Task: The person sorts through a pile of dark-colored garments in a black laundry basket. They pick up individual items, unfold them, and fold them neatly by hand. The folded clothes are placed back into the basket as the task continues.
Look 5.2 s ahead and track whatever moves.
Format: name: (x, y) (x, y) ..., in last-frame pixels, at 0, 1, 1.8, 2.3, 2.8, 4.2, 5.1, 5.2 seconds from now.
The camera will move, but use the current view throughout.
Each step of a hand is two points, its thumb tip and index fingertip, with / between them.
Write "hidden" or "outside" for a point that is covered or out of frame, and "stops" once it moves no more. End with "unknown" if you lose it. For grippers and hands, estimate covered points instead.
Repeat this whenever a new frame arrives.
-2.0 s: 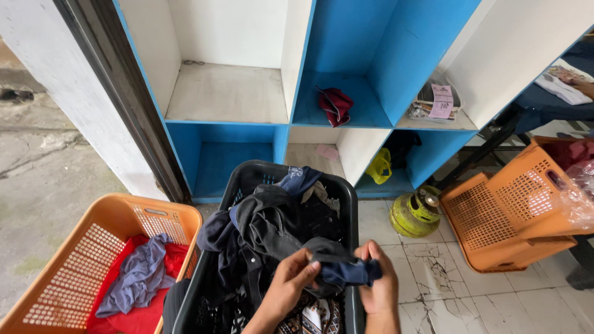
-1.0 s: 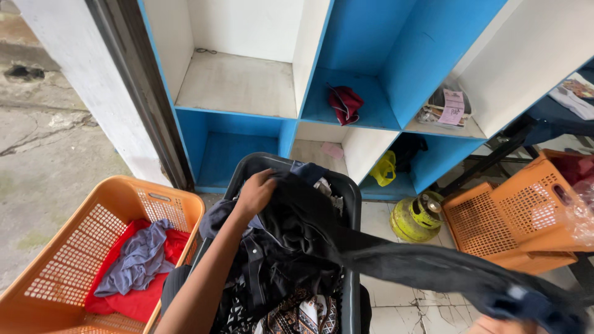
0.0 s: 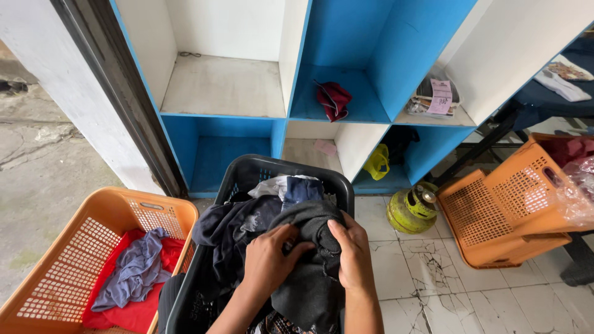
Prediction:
dark gray garment with navy trim: (306, 255) (303, 226) (337, 239) (299, 192) (299, 235) (315, 244) (292, 229) (299, 228)
left hand: (310, 245)/(295, 238) (273, 174)/(287, 175) (291, 229)/(294, 224) (283, 90)/(268, 78) (299, 215)/(306, 210) (307, 228)/(317, 217) (291, 229)/(281, 211) (279, 233)/(265, 209)
right hand: (334, 224)/(322, 214) (328, 230)/(326, 228) (402, 188)/(410, 178) (392, 192)/(389, 197) (332, 210)/(332, 212) (347, 214)/(345, 216) (321, 191)/(322, 186) (331, 190)/(332, 184)

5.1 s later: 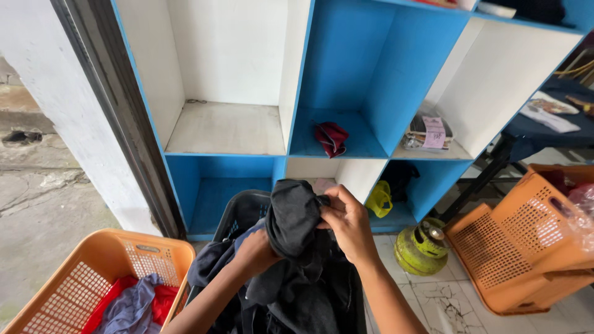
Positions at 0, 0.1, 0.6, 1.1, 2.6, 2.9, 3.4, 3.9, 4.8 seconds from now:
dark gray garment with navy trim: (292, 250) (300, 250) (284, 233) (286, 238) (277, 223) (281, 229) (279, 232) (270, 225) (296, 239)
left hand: (292, 253)/(282, 235) (280, 258)/(265, 234) (239, 205)/(245, 202) (265, 228)/(256, 227) (266, 238)/(284, 240) (282, 253)/(285, 243) (269, 245)/(282, 246) (268, 240)/(285, 244) (223, 236)/(219, 223)
right hand: (321, 208)/(322, 203) (331, 206)/(332, 200) (391, 204)/(395, 201) (322, 247)/(314, 240) (313, 245)/(312, 241) (317, 237)/(316, 232) (316, 241)/(317, 239) (281, 264)/(290, 254) (458, 235)/(458, 242)

